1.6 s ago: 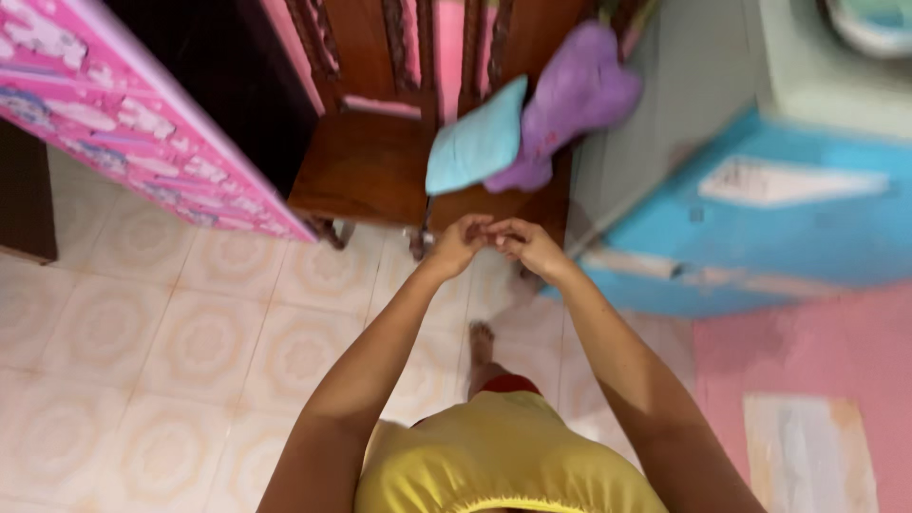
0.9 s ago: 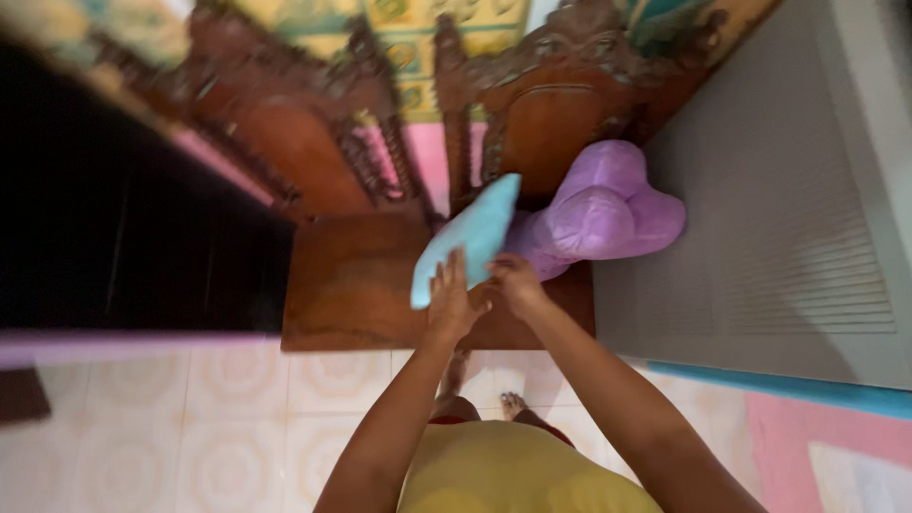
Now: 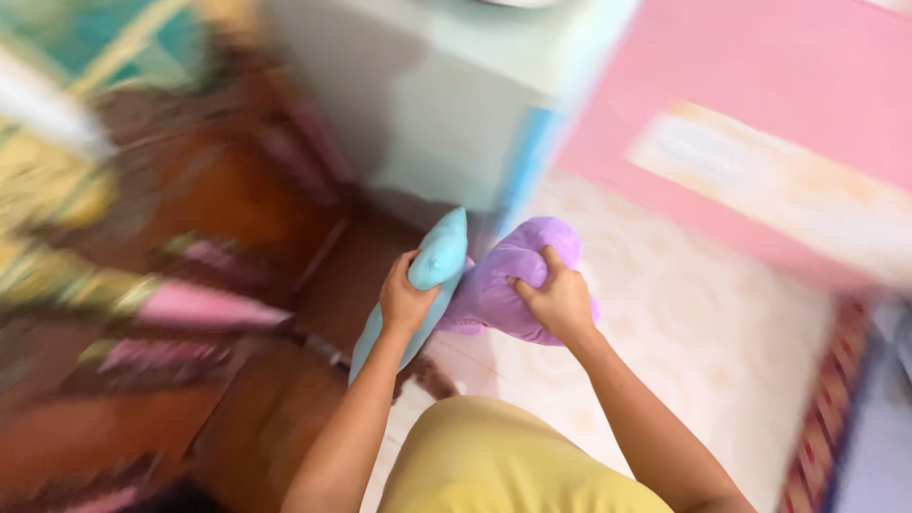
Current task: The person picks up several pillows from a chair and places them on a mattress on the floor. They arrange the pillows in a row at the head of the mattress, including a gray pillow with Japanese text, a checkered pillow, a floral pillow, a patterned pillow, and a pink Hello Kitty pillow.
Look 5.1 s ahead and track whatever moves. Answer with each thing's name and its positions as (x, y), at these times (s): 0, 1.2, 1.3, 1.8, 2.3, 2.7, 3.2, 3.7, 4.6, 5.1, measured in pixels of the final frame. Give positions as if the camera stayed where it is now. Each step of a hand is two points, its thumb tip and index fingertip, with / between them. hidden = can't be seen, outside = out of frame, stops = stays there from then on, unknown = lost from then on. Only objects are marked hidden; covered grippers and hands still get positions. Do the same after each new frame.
light blue cartoon pillow: (420, 292) outside outside outside outside outside outside outside outside outside
purple bone-shaped pillow: (513, 282) outside outside outside outside outside outside stops
left hand: (438, 282)/(419, 254) outside outside outside outside outside outside outside outside outside
right hand: (511, 280)/(536, 251) outside outside outside outside outside outside outside outside outside

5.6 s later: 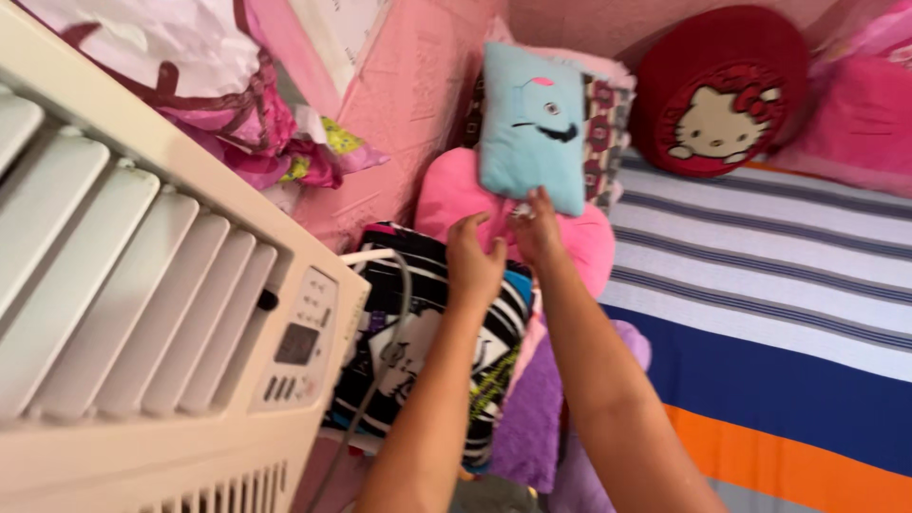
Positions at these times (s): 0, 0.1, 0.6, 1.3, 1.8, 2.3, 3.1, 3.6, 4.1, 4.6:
light blue cartoon pillow: (533, 125) (527, 129) (513, 142) (513, 142) hidden hidden hidden hidden hidden hidden
striped gray, orange and navy bedsheet: (762, 349) (762, 349) (762, 349) (762, 349) (762, 349) (826, 446) (729, 376) (767, 382) (746, 303) (746, 303)
left hand: (499, 239)/(486, 214) (498, 240)/(485, 215) (506, 262)/(497, 234) (548, 511)/(552, 492) (528, 508)/(530, 496) (535, 508)/(536, 504) outside outside outside outside
right hand: (532, 192)/(540, 182) (527, 185)/(532, 181) (529, 243)/(516, 230) outside outside outside outside outside outside outside

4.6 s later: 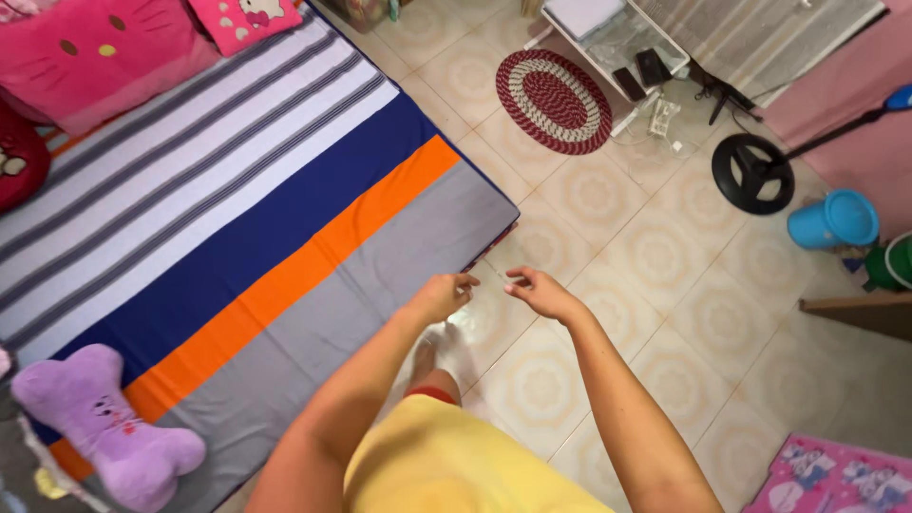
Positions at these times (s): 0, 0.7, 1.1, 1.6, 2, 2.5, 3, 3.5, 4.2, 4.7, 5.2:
striped gray, orange and navy bedsheet: (242, 264) (242, 264) (242, 264) (242, 264) (242, 264) (264, 241) (257, 246) (279, 279) (278, 301) (265, 257) (253, 246)
left hand: (466, 296)/(476, 283) (531, 98)/(526, 78) (477, 87)/(466, 76) (413, 42)/(399, 43) (392, 112)/(382, 122) (407, 224)/(399, 229) (407, 239)/(406, 238) (383, 185)/(371, 190) (369, 202)/(356, 216) (446, 284)/(459, 293) (466, 292)/(466, 295)
right hand: (509, 290)/(510, 276) (556, 109)/(548, 105) (504, 54)/(495, 54) (428, 24)/(416, 32) (378, 77)/(369, 88) (369, 173)/(363, 182) (370, 179)/(368, 181) (354, 166)/(347, 172) (327, 156)/(302, 148) (393, 211)/(378, 226) (400, 217)/(395, 224)

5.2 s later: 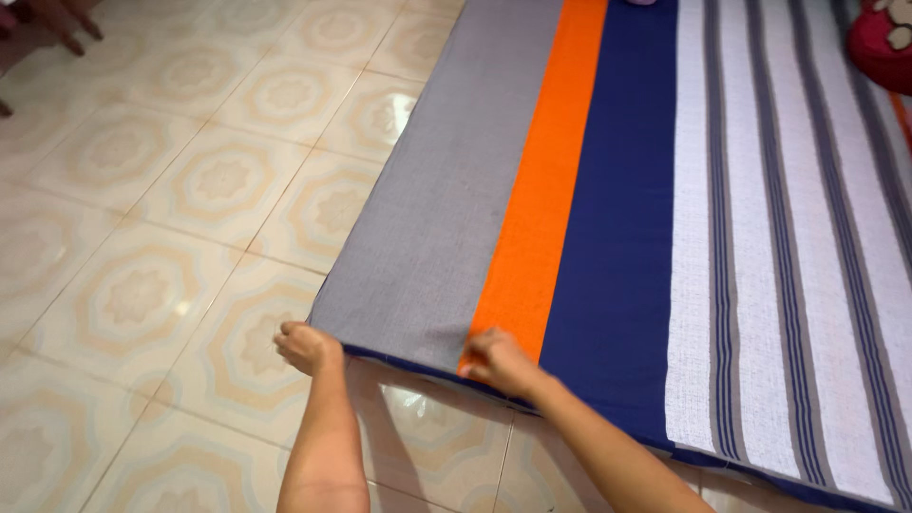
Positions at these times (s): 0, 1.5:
striped gray, orange and navy bedsheet: (627, 214) outside
left hand: (297, 327)/(297, 328) outside

